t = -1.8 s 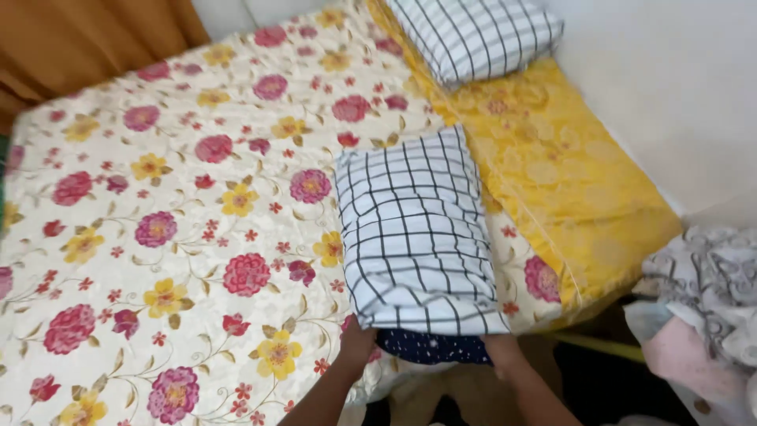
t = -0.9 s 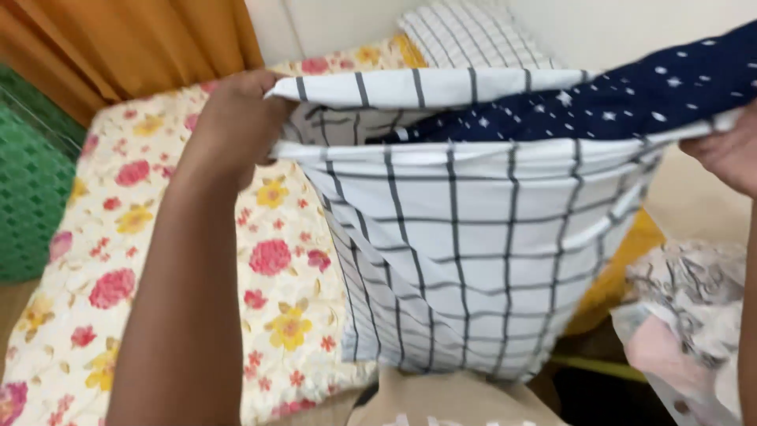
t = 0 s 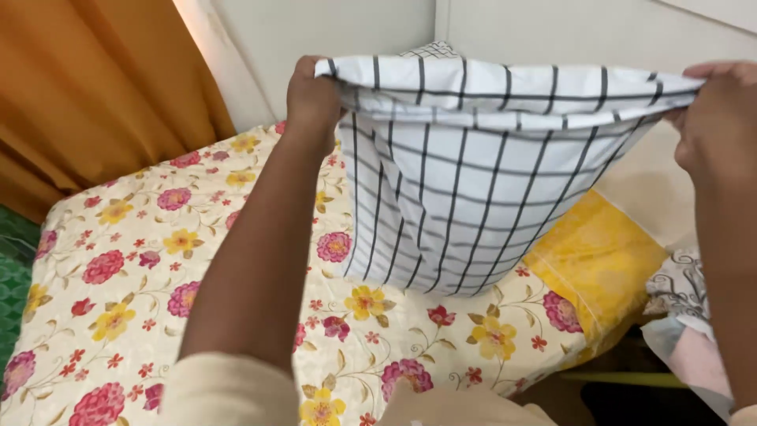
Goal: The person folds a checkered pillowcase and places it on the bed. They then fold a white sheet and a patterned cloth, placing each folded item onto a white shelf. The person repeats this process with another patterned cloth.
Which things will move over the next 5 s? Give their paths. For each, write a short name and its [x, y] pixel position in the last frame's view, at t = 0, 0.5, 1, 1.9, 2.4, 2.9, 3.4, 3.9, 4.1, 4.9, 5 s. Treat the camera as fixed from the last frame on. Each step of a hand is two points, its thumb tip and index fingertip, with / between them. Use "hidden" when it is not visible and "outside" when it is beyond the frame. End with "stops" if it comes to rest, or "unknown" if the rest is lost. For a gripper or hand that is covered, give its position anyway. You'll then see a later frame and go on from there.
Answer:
white checkered pillowcase: [461, 183] [394, 254] [404, 262] [404, 262] [393, 277] [384, 283] [383, 275] [377, 280] stops
left hand: [327, 79]/[334, 61] [242, 205]/[234, 199] [326, 272]/[305, 264] [393, 207]/[357, 195] [393, 292]/[376, 282] [380, 289]/[364, 278] [376, 284]/[360, 273] [334, 301]/[320, 312] [364, 265]/[352, 254] stops
right hand: [713, 84]/[696, 69] [517, 262]/[492, 250] [483, 244]/[470, 236] [465, 159]/[469, 142] [432, 257]/[428, 244] [415, 253]/[414, 239] [417, 247]/[415, 236] [389, 258]/[385, 246] [370, 261]/[367, 248] [366, 255]/[364, 244] [365, 255]/[363, 244]

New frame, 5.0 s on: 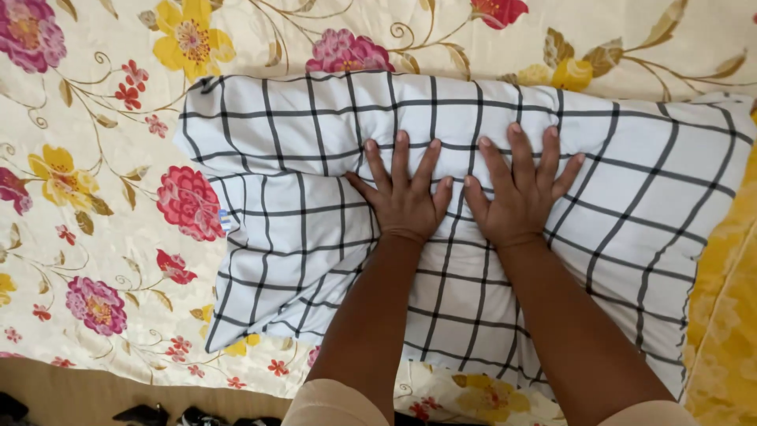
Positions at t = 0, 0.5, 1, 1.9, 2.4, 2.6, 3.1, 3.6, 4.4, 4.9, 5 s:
white checkered pillowcase: [459, 231] [488, 283] [528, 337] outside outside outside outside outside outside stops
left hand: [449, 176]/[438, 143] [359, 279]/[317, 247] [355, 323]/[359, 309] unknown
right hand: [471, 175]/[484, 145] [622, 300]/[684, 270] outside outside outside outside outside outside outside outside outside

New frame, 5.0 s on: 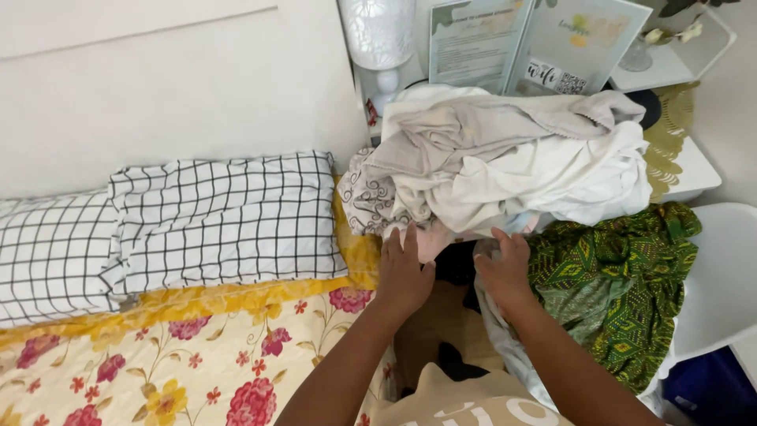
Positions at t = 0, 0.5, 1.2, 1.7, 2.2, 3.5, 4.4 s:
light gray patterned cloth: [491, 128] [491, 128] [491, 128] [491, 128] [482, 129] [478, 127] [461, 134]
white sheet: [550, 180] [550, 180] [550, 180] [550, 180] [550, 180] [549, 175] [436, 86]
left hand: [430, 265]/[408, 223] [425, 239]/[399, 198] [431, 169]/[403, 135] [430, 181]/[400, 155] [440, 191]/[415, 162] [426, 193]/[405, 182] [367, 199]/[367, 203]
right hand: [478, 258]/[493, 232] [491, 219]/[501, 198] [481, 144]/[489, 110] [472, 193]/[465, 133] [475, 157]/[481, 141] [475, 148]/[486, 128] [456, 199]/[462, 166]

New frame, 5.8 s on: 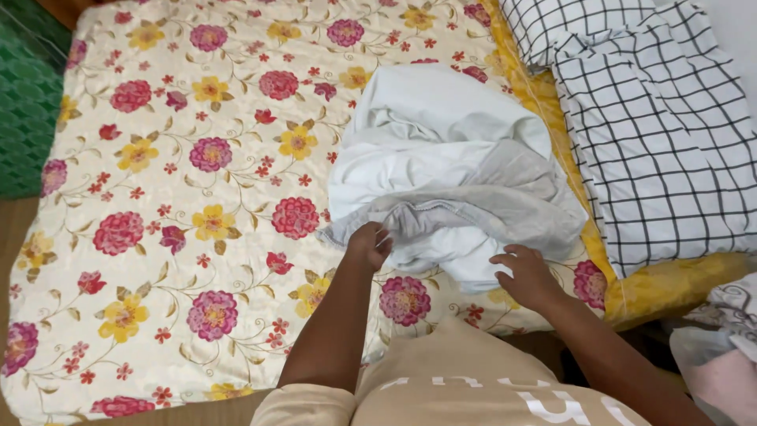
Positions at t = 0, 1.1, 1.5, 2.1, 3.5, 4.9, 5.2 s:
light gray patterned cloth: [467, 207] [494, 215] [486, 229] [465, 144] [407, 265] [365, 330] [356, 281]
white sheet: [432, 142] [432, 142] [432, 142] [431, 102] [421, 178] stops
left hand: [377, 226]/[379, 225] [468, 239]/[454, 262] [440, 231]/[442, 248] [419, 148]/[422, 152] [382, 287]/[389, 284] [206, 349]/[212, 347] [162, 270]/[172, 268]
right hand: [501, 278]/[493, 263] [559, 282]/[547, 268] [545, 279]/[545, 251] [560, 188]/[558, 181] [497, 357]/[486, 347] [491, 364]/[481, 349] [480, 266]/[467, 245]

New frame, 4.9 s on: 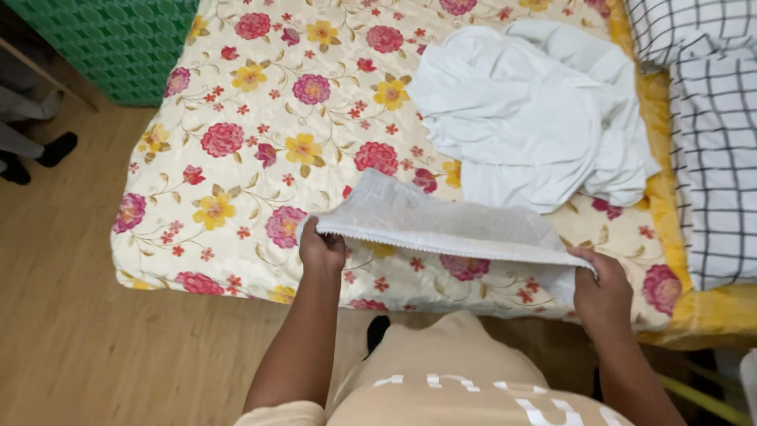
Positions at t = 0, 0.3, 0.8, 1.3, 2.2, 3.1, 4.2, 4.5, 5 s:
light gray patterned cloth: [455, 227] [458, 181] [390, 172] [379, 218] [390, 213] stops
left hand: [313, 215]/[317, 215] [302, 131]/[307, 134] [255, 213]/[255, 201] [272, 280]/[257, 273] [339, 260]/[323, 239] [348, 187]/[342, 174] [322, 164]/[311, 153] [367, 229]/[361, 212] [309, 251]/[305, 235]
right hand: [583, 263]/[575, 248] [593, 172]/[585, 149] [527, 247]/[514, 225] [469, 303]/[461, 292] [459, 279]/[478, 268] [428, 191]/[436, 179] [442, 181]/[445, 167] [378, 229]/[380, 217] [471, 270]/[484, 264]

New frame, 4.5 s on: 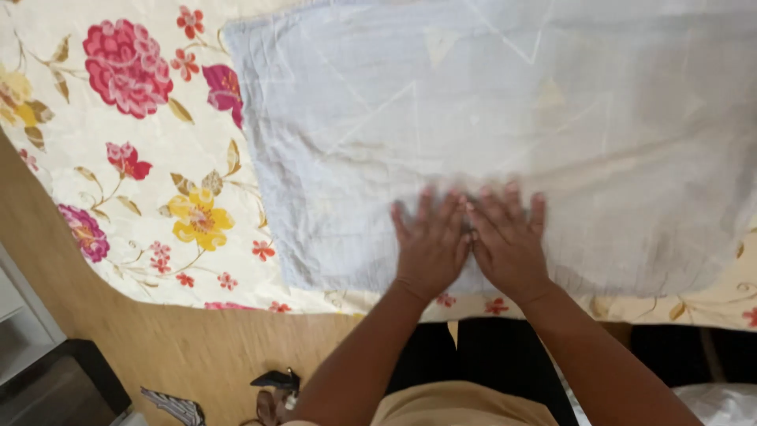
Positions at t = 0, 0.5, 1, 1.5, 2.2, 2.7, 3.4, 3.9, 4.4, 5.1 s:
light gray patterned cloth: [497, 142] [497, 142] [520, 186] [518, 196] [561, 148] [617, 186] [585, 210] [585, 210] [552, 234] [470, 223]
left hand: [460, 227]/[445, 191] [348, 272]/[333, 243] [311, 297]/[307, 291] [282, 283]/[286, 280] [289, 202]/[299, 201] [374, 194]/[336, 177] [362, 214]/[337, 185] [383, 150]/[384, 109] [306, 155]/[307, 137] [284, 234]/[294, 214]
right hand: [486, 225]/[486, 197] [678, 280]/[702, 264] [697, 319]/[705, 311] [731, 331]/[731, 330] unknown

